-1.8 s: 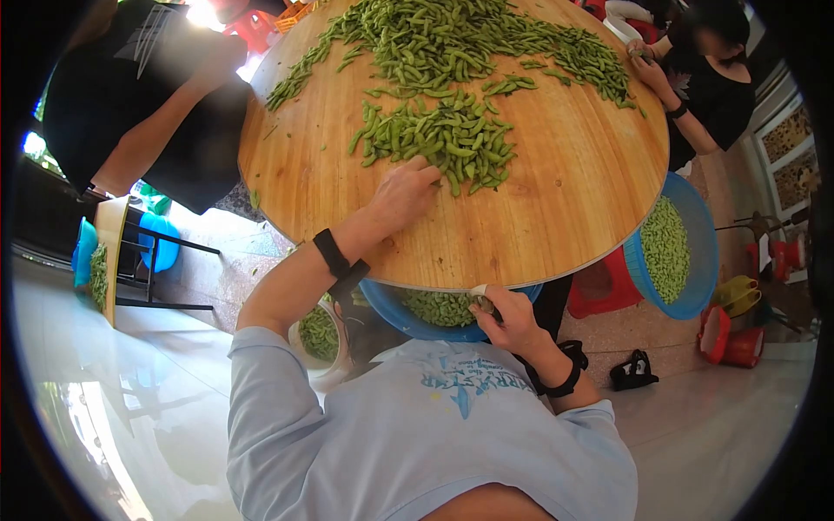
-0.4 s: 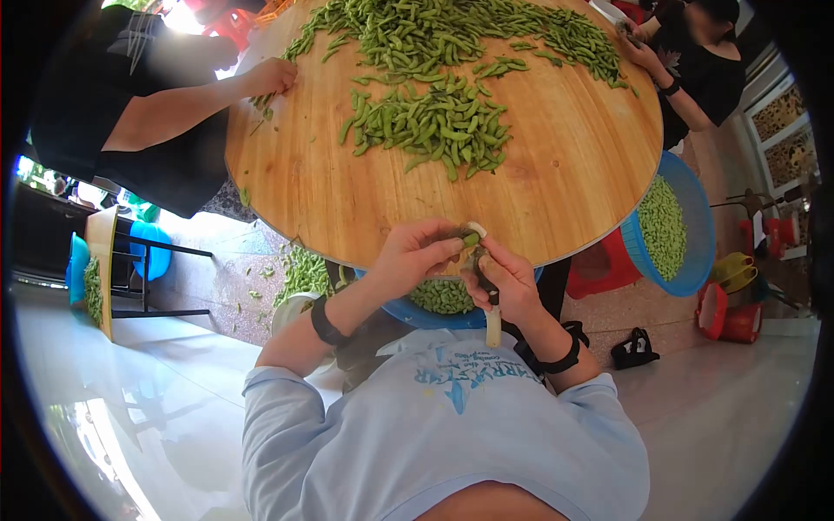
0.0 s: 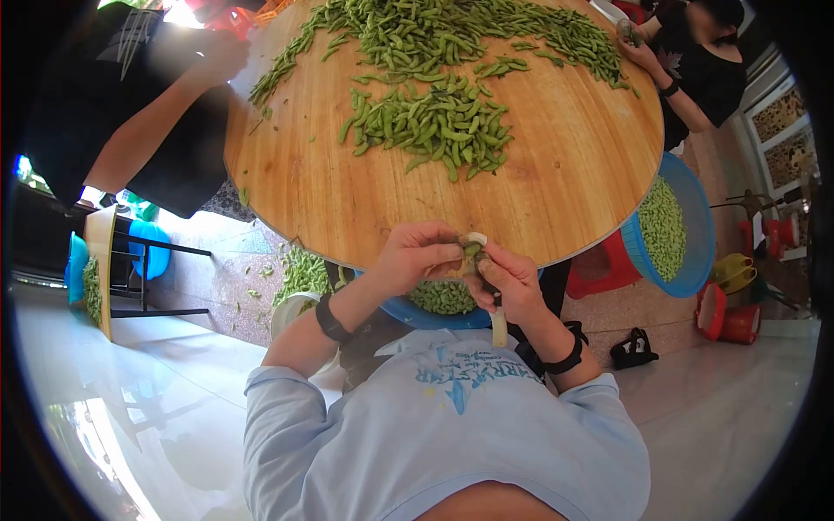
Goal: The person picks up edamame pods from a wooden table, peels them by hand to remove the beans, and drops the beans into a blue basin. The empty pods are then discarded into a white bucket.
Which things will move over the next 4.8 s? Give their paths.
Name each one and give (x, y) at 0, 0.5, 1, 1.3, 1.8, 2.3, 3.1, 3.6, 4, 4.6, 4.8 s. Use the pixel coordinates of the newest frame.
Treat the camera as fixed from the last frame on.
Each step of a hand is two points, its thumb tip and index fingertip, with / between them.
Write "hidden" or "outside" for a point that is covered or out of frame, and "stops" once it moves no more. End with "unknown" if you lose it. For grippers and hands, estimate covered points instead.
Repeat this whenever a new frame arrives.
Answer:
small knife with pale handle: (495, 300) (503, 308) (502, 290) (486, 274) (473, 301) (490, 294) (500, 291) (498, 298) (498, 307) (501, 308) (504, 311)
green edamame pod: (470, 251) (472, 249) (476, 251) (467, 271) (456, 297) (462, 296) hidden hidden hidden hidden hidden
green edamame pod: hidden hidden hidden hidden hidden hidden hidden (468, 223) (468, 244) (473, 252) (475, 254)
left hand: (454, 251)/(463, 244) (457, 260)/(457, 244) (462, 260)/(466, 249) (464, 283)/(466, 271) (454, 300)/(456, 293) (456, 316)/(466, 289) (455, 144)/(457, 130) (463, 230)/(465, 210) (457, 257)/(460, 237) (459, 261)/(459, 243) (461, 262)/(462, 245)
right hand: (487, 264)/(465, 241) (492, 252)/(471, 239) (483, 265)/(478, 241) (476, 274)/(478, 257) (464, 302)/(461, 291) (479, 296)/(483, 284) (483, 295)/(483, 268) (493, 248)/(474, 227) (492, 260)/(471, 237) (493, 263)/(473, 243) (497, 261)/(474, 250)

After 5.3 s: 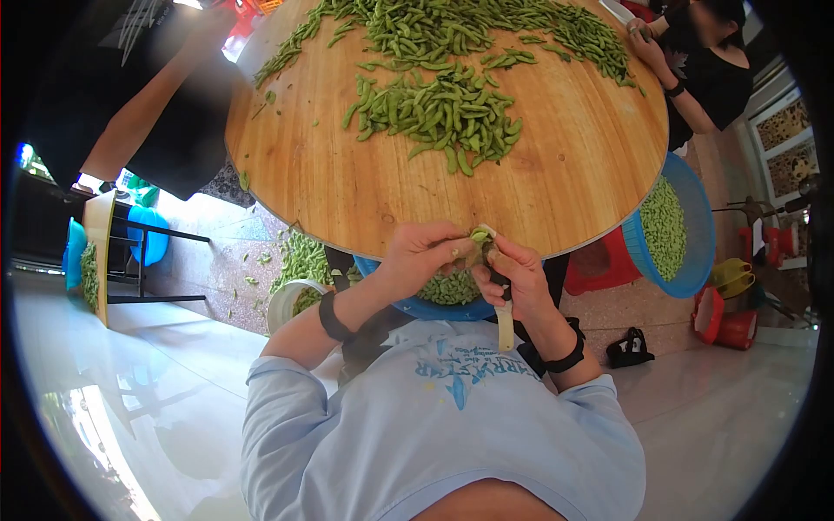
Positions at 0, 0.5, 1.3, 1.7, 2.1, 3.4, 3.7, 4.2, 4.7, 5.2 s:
small knife with pale handle: (503, 300) (488, 266) (492, 284) (483, 285) (512, 285) (496, 265) (502, 291) (494, 304) (492, 308) (489, 278)
green edamame pod: (478, 240) (471, 265) (465, 281) hidden hidden hidden hidden hidden hidden hidden
green edamame pod: hidden hidden hidden hidden (463, 168) (474, 245) (469, 264) stops
left hand: (467, 251)/(470, 243) (460, 276)/(464, 269) (453, 291)/(454, 277) (411, 201)/(429, 185) (453, 177)/(461, 167) (467, 246)/(468, 245) (458, 274)/(468, 239) (457, 276)/(461, 264) (456, 271)/(459, 261) (461, 269)/(462, 265)
right hand: (495, 254)/(475, 240) (477, 267)/(479, 249) (478, 287)/(480, 271) (469, 289)/(473, 269) (505, 254)/(496, 222) (480, 259)/(479, 237) (486, 256)/(476, 242) (481, 276)/(463, 250) (474, 280)/(457, 252) (466, 279)/(466, 256)

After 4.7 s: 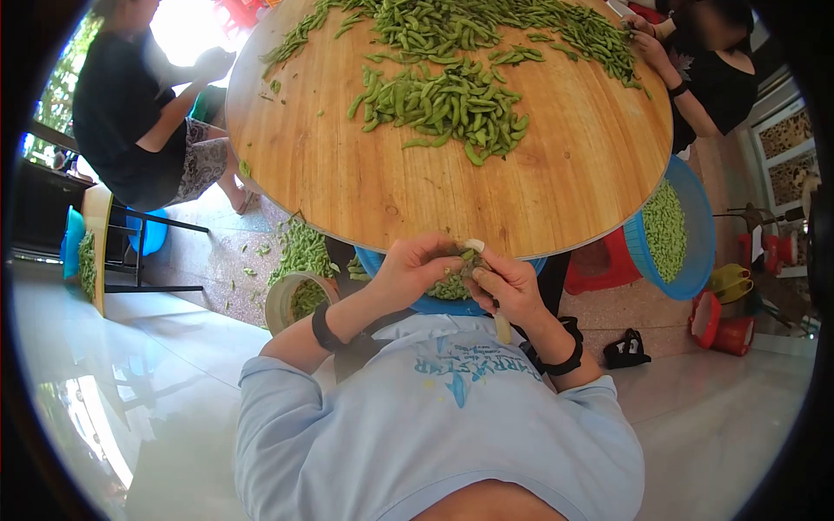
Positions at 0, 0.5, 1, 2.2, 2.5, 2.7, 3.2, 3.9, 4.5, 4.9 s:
small knife with pale handle: (495, 302) (493, 272) (492, 256) (500, 291) (508, 296) (507, 300) (504, 302) (500, 263) (482, 275) (479, 283)
green edamame pod: hidden hidden hidden (473, 240) (477, 242) (475, 242) (472, 242) (459, 265) (454, 271) hidden
left hand: (460, 265)/(464, 255) (465, 262)/(466, 259) (408, 193)/(407, 185) (460, 239)/(467, 234) (468, 244)/(470, 244) (465, 255)/(463, 239) (465, 256)/(462, 245) (459, 274)/(465, 263) (444, 280)/(443, 262) (410, 207)/(414, 197)
right hand: (478, 274)/(462, 246) (470, 273)/(471, 249) (486, 258)/(477, 234) (486, 253)/(468, 230) (494, 252)/(472, 237) (493, 249)/(474, 239) (490, 251)/(470, 237) (483, 260)/(488, 247) (466, 282)/(466, 271) (471, 287)/(465, 271)

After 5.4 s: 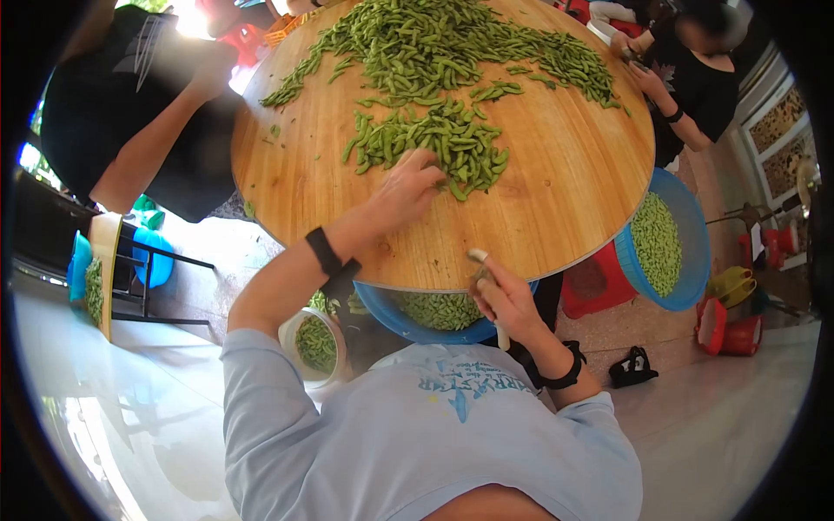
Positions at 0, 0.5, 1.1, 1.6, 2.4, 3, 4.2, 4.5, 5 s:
small knife with pale handle: (498, 310) (488, 316) (486, 283) (481, 304) (506, 307) (499, 316) (500, 281) (497, 287) (482, 296)
green edamame pod: (440, 178) (465, 261) (467, 274) hidden hidden hidden hidden hidden hidden
green edamame pod: hidden hidden hidden hidden (488, 251) (480, 263) (477, 272) (461, 283) (454, 293)
left hand: (433, 186)/(442, 174) (456, 268)/(460, 264) (462, 267)/(466, 268) (373, 292)/(375, 285) (476, 257)/(479, 252) (467, 267)/(474, 256) (467, 286)/(467, 278) (447, 293)/(454, 279) (433, 304)/(450, 289)
right hand: (480, 285)/(471, 256) (477, 277)/(460, 249) (470, 283)/(469, 254) (466, 310)/(467, 287) (504, 263)/(490, 241) (492, 278)/(478, 252) (482, 278)/(485, 261) (484, 290)/(484, 274) (464, 299)/(466, 288)

